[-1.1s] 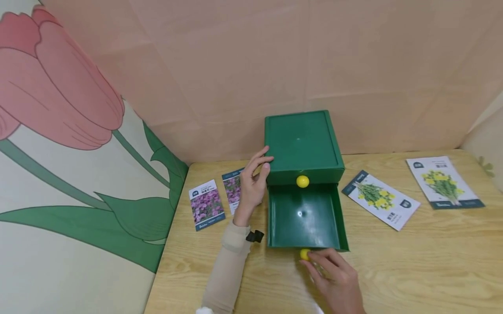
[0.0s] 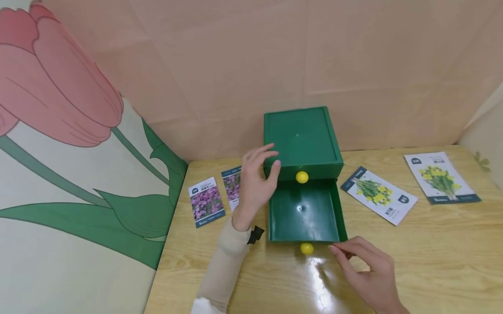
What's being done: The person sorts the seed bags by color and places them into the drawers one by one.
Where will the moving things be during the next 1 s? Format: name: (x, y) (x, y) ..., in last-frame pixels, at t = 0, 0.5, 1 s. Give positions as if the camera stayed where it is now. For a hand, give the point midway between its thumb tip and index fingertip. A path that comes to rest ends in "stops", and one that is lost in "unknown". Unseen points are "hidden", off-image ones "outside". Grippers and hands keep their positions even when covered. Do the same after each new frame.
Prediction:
left hand: (290, 158) (337, 173) (369, 181)
right hand: (343, 249) (395, 220) (412, 201)

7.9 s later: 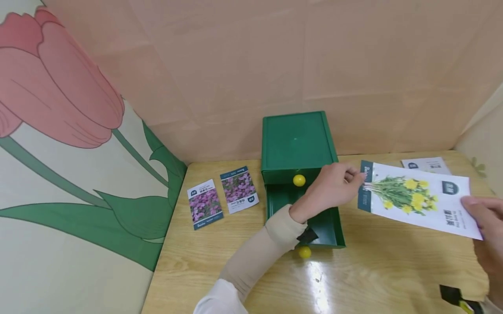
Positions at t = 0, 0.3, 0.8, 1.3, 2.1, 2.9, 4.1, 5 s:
yellow flower seed packet: (417, 199) (395, 202) (370, 206) (353, 211) (336, 215) (318, 217) (304, 216) (303, 223)
left hand: (372, 183) (355, 185) (334, 195) (321, 200) (308, 210) (294, 216) (282, 216) (282, 215)
right hand: (473, 198) (449, 196) (419, 199) (398, 207) (379, 212) (360, 213) (346, 213) (346, 213)

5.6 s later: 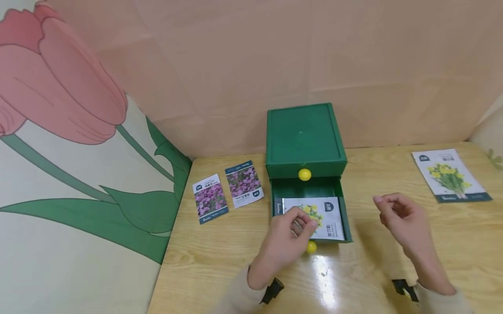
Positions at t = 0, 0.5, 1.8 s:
left hand: (325, 225) (407, 257) unknown
right hand: (385, 202) (435, 193) unknown

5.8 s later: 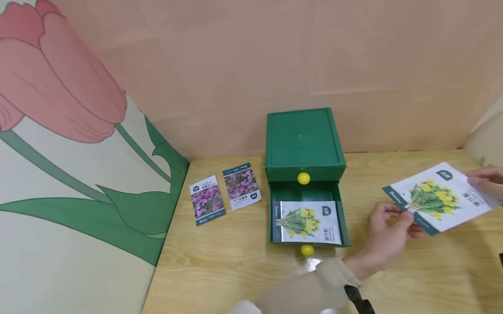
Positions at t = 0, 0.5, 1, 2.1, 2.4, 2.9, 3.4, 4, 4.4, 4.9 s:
yellow flower seed packet: (440, 197) (435, 199) (414, 208) (345, 217) (334, 215) (317, 214) (310, 214) (309, 210) (307, 217) (308, 217)
left hand: (419, 211) (402, 213) (374, 215) (313, 218) (303, 218) (291, 216) (285, 215) (284, 215) (284, 214) (283, 209)

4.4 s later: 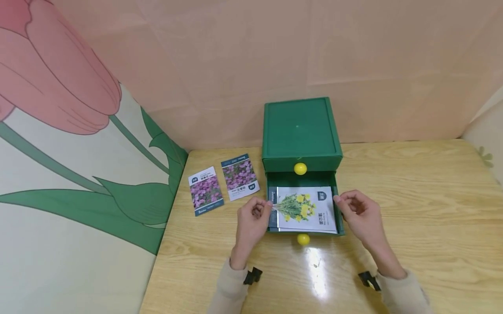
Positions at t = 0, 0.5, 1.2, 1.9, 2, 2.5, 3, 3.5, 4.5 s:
left hand: (281, 206) (279, 201) (274, 169) (283, 155) stops
right hand: (346, 200) (345, 212) (325, 231) (308, 247) (307, 248) (309, 248) (309, 247) (309, 246) (308, 241)

